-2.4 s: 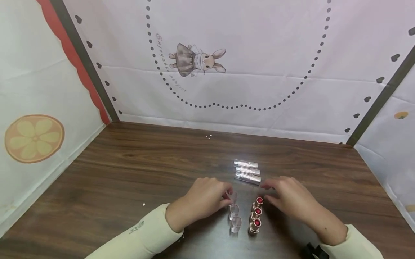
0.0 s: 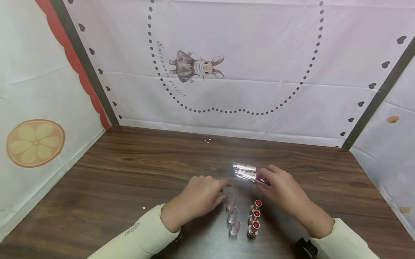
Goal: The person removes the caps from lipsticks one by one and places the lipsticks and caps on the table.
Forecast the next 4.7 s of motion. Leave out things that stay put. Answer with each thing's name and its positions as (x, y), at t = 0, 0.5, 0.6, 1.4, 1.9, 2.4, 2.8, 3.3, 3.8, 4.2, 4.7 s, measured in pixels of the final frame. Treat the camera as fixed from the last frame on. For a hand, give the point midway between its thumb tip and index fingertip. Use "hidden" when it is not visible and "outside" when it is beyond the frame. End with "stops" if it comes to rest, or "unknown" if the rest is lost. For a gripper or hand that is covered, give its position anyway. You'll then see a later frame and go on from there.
metallic red lipstick: (253, 178) (251, 185) (249, 186) (247, 193) stops
clear lipstick cap: (244, 175) (241, 181) (240, 183) (237, 191) (239, 193) stops
left hand: (221, 190) (230, 178) (232, 181) (235, 191) (237, 194) stops
right hand: (249, 182) (247, 189) (246, 192) (241, 195) stops

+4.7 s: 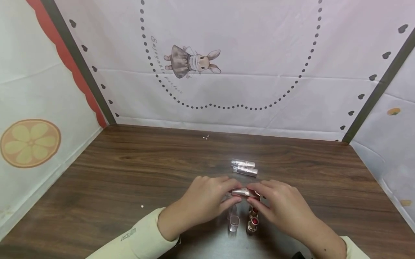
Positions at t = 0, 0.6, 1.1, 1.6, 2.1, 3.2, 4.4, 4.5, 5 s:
metallic red lipstick: (247, 193) (248, 193) (248, 193) (246, 196) (247, 196) (255, 194) (256, 183) (256, 184) (255, 188)
clear lipstick cap: (237, 192) (237, 193) (237, 193) (235, 195) (237, 195) (235, 192) (228, 181) stops
left hand: (233, 193) (235, 193) (235, 193) (236, 196) (237, 196) (232, 192) (226, 180) (224, 180) (219, 182)
right hand: (237, 193) (238, 194) (238, 194) (237, 198) (237, 198) (243, 194) (247, 185) (247, 186) (248, 189)

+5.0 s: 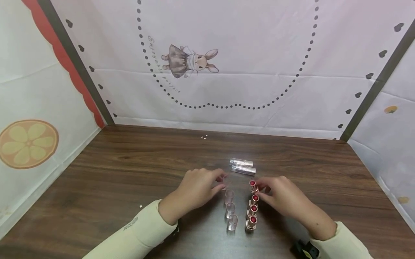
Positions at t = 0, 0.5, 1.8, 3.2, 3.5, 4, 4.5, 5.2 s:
metallic red lipstick: (246, 170) (246, 170) (246, 170) (244, 170) (245, 170) (246, 173) (248, 176) (256, 177)
clear lipstick cap: (238, 169) (238, 169) (238, 169) (236, 169) (238, 168) (238, 170) (240, 175) (248, 174)
right hand: (246, 188) (246, 189) (246, 195) (240, 171) (238, 172) (240, 175) (243, 176) (250, 179)

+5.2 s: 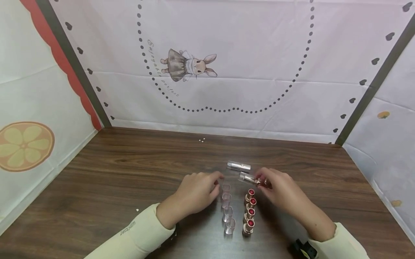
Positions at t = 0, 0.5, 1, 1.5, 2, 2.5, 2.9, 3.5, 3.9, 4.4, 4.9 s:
metallic red lipstick: (254, 180) (255, 187) (247, 197) stops
clear lipstick cap: (246, 177) (245, 184) (236, 196) stops
left hand: (213, 181) (227, 181) (234, 194) (234, 199) stops
right hand: (248, 182) (247, 188) (240, 199) (239, 201) (237, 199) (236, 201) (238, 200) stops

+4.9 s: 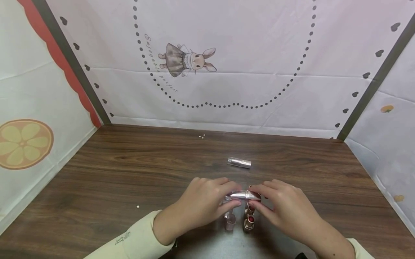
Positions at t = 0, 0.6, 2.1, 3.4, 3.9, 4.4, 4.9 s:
metallic red lipstick: (246, 195) (246, 197) (247, 197) (249, 198) (250, 195) (257, 188) (259, 179)
clear lipstick cap: (236, 194) (236, 196) (236, 197) (232, 197) (229, 194) (230, 182) (219, 168)
left hand: (233, 196) (234, 197) (234, 198) (233, 199) (233, 195) (225, 181) (214, 169)
right hand: (240, 197) (240, 199) (240, 199) (238, 201) (240, 197) (247, 189) (248, 181)

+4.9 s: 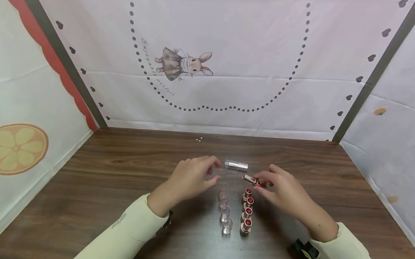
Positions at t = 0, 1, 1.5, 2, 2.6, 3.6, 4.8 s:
metallic red lipstick: (255, 181) (250, 182) (250, 184) (249, 183) stops
clear lipstick cap: (216, 171) (217, 176) (220, 175) (221, 174) (221, 175) stops
left hand: (211, 172) (211, 177) (212, 179) (213, 180) (212, 178) (211, 178) (212, 183)
right hand: (245, 184) (241, 187) (242, 188) (242, 188) (242, 189) (240, 188) (240, 165)

